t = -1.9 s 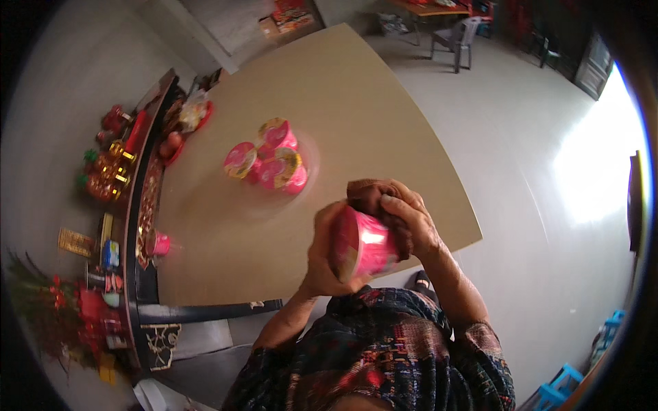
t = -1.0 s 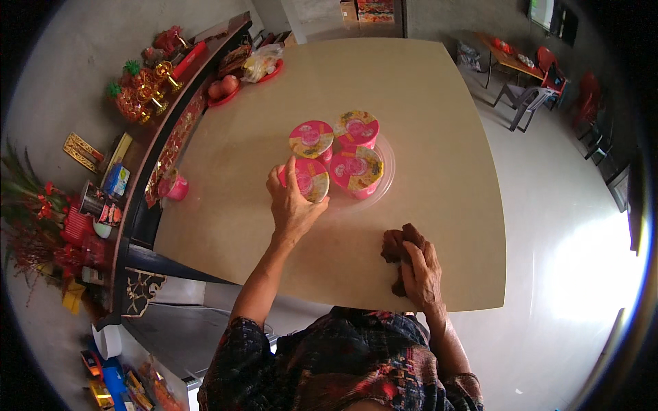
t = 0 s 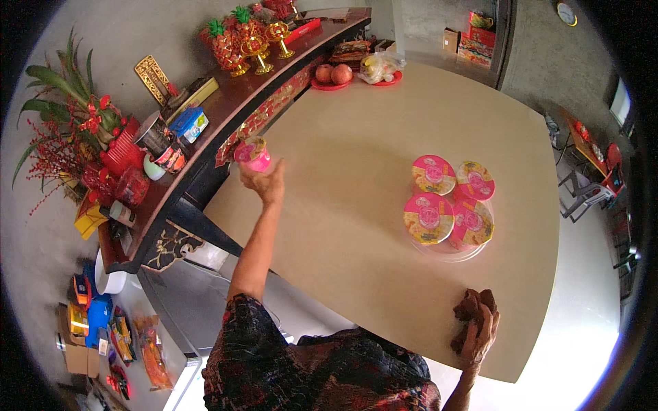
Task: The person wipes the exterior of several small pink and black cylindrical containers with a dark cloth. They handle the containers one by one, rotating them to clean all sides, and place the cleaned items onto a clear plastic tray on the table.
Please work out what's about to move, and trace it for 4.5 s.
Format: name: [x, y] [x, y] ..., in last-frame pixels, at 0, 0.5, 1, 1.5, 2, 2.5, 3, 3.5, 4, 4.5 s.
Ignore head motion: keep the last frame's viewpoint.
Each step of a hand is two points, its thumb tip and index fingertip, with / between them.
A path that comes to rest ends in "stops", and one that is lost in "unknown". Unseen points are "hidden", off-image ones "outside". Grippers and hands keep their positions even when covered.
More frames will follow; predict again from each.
dark brown cloth: [470, 313] [471, 313] [471, 308] [470, 305] [431, 315] [495, 347] [498, 338] [509, 315] [506, 306] [508, 314]
pink noodle cup: [253, 155] [253, 155] [257, 151] [277, 159] [379, 266] [483, 321] [487, 327] [483, 329] [485, 334] [483, 328]
left hand: [287, 161]/[246, 156] [266, 155]/[239, 148] [266, 151]/[245, 137] [284, 164]/[266, 148] [385, 287]/[365, 233] [474, 343]/[477, 289] [481, 345]/[489, 302] [477, 349]/[489, 305] [483, 352]/[498, 315] [474, 350]/[488, 305]
right hand: [474, 322]/[483, 306] [472, 326]/[482, 309] [467, 325]/[480, 305] [463, 323]/[476, 304] [436, 333]/[437, 316] [493, 353]/[507, 341] [489, 342]/[507, 329] [500, 325]/[512, 310] [496, 319]/[507, 301] [500, 325]/[514, 308]

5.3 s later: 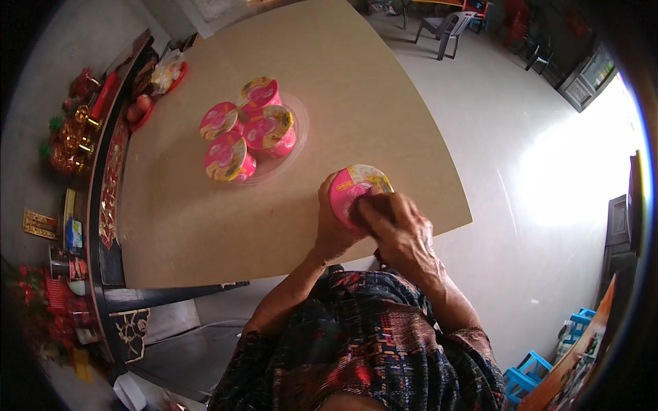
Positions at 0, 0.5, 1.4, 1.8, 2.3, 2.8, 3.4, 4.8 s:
dark brown cloth: [370, 210] [352, 212] [383, 178] [415, 189] [400, 184] [385, 180] [370, 186] [372, 179]
pink noodle cup: [360, 196] [364, 195] [369, 205] [374, 210] [379, 216] [375, 217] [338, 208] [338, 189]
left hand: [376, 220]/[340, 176] [377, 232]/[344, 178] [379, 227]/[349, 172] [377, 228]/[355, 178] [382, 242]/[375, 183] [381, 238]/[376, 184] [321, 187]/[342, 171] [315, 174]/[349, 166]
right hand: [376, 230]/[362, 201] [366, 241]/[337, 225] [383, 193]/[381, 163] [408, 199]/[404, 176] [401, 199]/[389, 180] [391, 195]/[371, 179] [367, 199]/[361, 177] [364, 192]/[367, 169]

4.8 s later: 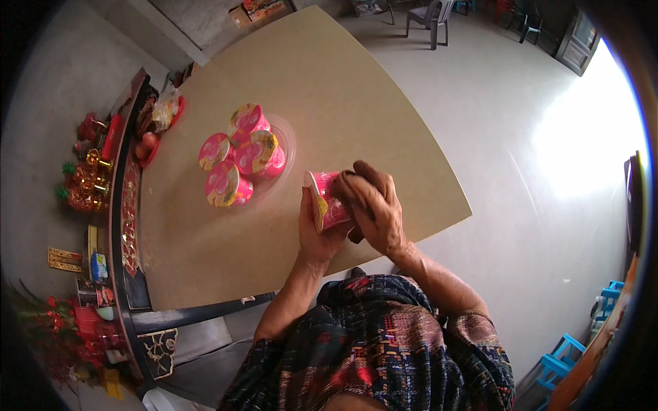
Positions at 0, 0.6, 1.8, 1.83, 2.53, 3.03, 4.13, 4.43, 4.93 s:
dark brown cloth: [357, 187] [359, 178] [358, 178] [357, 175] [349, 182] [352, 167] [370, 209] [376, 200] [348, 181]
pink noodle cup: [328, 200] [333, 199] [334, 197] [334, 196] [330, 186] [331, 183] [338, 180] [335, 191] [325, 190]
left hand: [305, 189]/[336, 177] [302, 182]/[334, 173] [304, 184]/[335, 172] [304, 183]/[334, 171] [317, 179]/[340, 167] [317, 172]/[340, 165] [309, 174]/[336, 164] [311, 181]/[336, 171] [304, 177]/[339, 166]
right hand: [352, 200]/[349, 178] [355, 192]/[349, 169] [358, 182]/[353, 164] [359, 175]/[354, 161] [351, 202]/[353, 171] [353, 183]/[349, 155] [373, 179]/[365, 167] [373, 169]/[362, 186] [344, 201]/[349, 172]

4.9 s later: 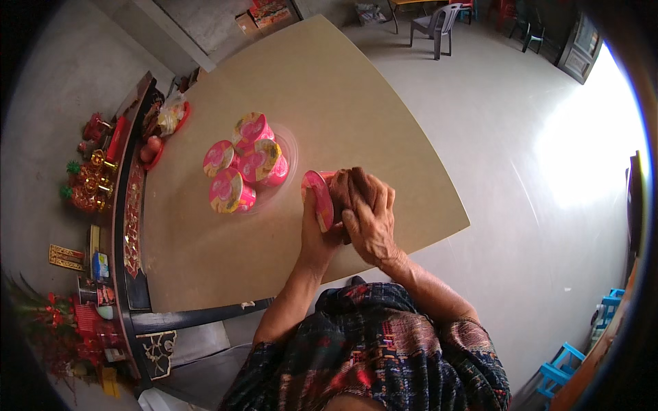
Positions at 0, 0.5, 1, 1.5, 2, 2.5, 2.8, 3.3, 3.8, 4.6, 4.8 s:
dark brown cloth: [347, 191] [350, 191] [343, 207] [334, 219] [338, 231] [370, 212] [383, 236] [392, 224] [372, 213] [385, 210] [396, 231]
pink noodle cup: [325, 199] [324, 189] [323, 184] [321, 186] [328, 187] [340, 209] [345, 215] [348, 221] [353, 240] [376, 241] [362, 239]
left hand: [305, 186]/[339, 176] [294, 184]/[337, 172] [297, 186]/[332, 172] [292, 190]/[335, 182] [297, 188]/[337, 181] [303, 200]/[343, 187] [313, 200]/[348, 194] [330, 213]/[345, 192] [359, 246]/[341, 191] [389, 266]/[340, 183] [376, 268]/[359, 202]
right hand: [343, 211]/[348, 182] [351, 202]/[359, 171] [349, 222]/[344, 200] [350, 240]/[343, 222] [341, 238]/[332, 226] [371, 195]/[356, 191] [371, 221]/[367, 216] [393, 227]/[384, 207] [378, 219]/[366, 206] [378, 206]/[368, 204] [382, 218]/[373, 209]

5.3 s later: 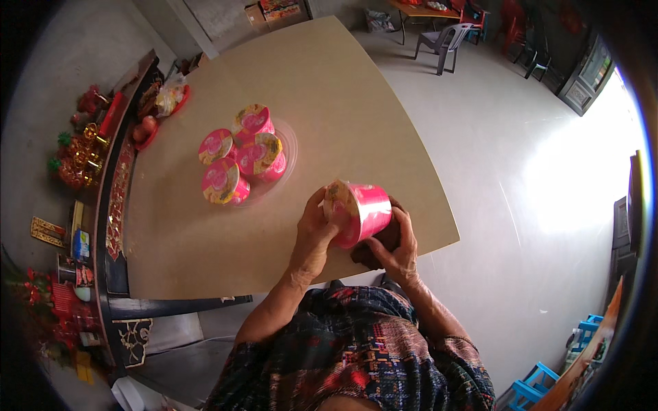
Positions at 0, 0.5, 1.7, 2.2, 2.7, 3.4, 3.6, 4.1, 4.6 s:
dark brown cloth: [378, 245] [385, 239] [350, 247] [353, 223] [362, 225] [308, 229] [309, 230] [306, 231] [301, 229]
pink noodle cup: [358, 214] [350, 239] [290, 215] [231, 111] [243, 106] [239, 112] stops
black noodle cup: [67, 270] [67, 270] [67, 270] [67, 270] [67, 270] [67, 270] [69, 270] [74, 258] [164, 205]
black noodle cup: [85, 275] [85, 275] [85, 275] [85, 275] [85, 275] [85, 275] [90, 270] [97, 261] [186, 218]
left hand: [345, 213]/[329, 188] [358, 267]/[326, 189] [306, 231]/[257, 183] [246, 124]/[221, 89] [268, 120]/[236, 82] [83, 245]/[68, 277] [81, 259]/[73, 295] [91, 250]/[78, 260] [192, 214]/[168, 212]
right hand: [366, 241]/[384, 208] [386, 226]/[381, 209] [358, 243]/[352, 231] [364, 230]/[363, 210] [376, 229]/[372, 209] [321, 237]/[311, 216] [317, 236]/[311, 216] stops

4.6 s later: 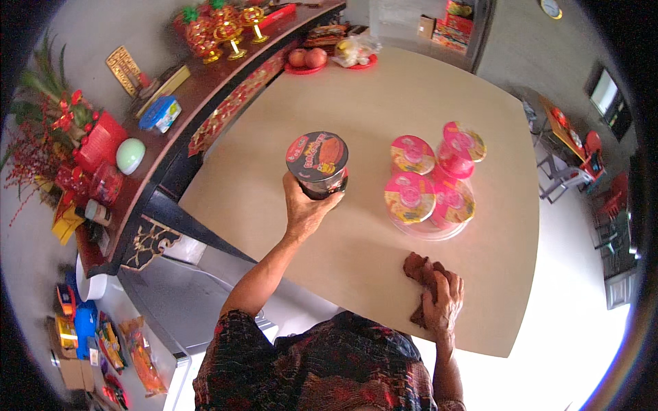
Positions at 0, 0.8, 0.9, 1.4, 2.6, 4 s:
dark brown cloth: [424, 279] [408, 292] [426, 295] [483, 297] [468, 316] [483, 272]
black noodle cup: [317, 161] [363, 203] [416, 241] [474, 303] [473, 301] [463, 304]
left hand: [339, 192]/[309, 168] [377, 234]/[354, 186] [415, 269]/[401, 221] [467, 330]/[471, 274] [461, 318]/[469, 283] [458, 327]/[471, 274]
right hand: [431, 294]/[437, 273] [414, 307]/[416, 296] [429, 308]/[431, 294] [476, 320]/[485, 304] [459, 334]/[463, 327] [470, 294]/[476, 282]

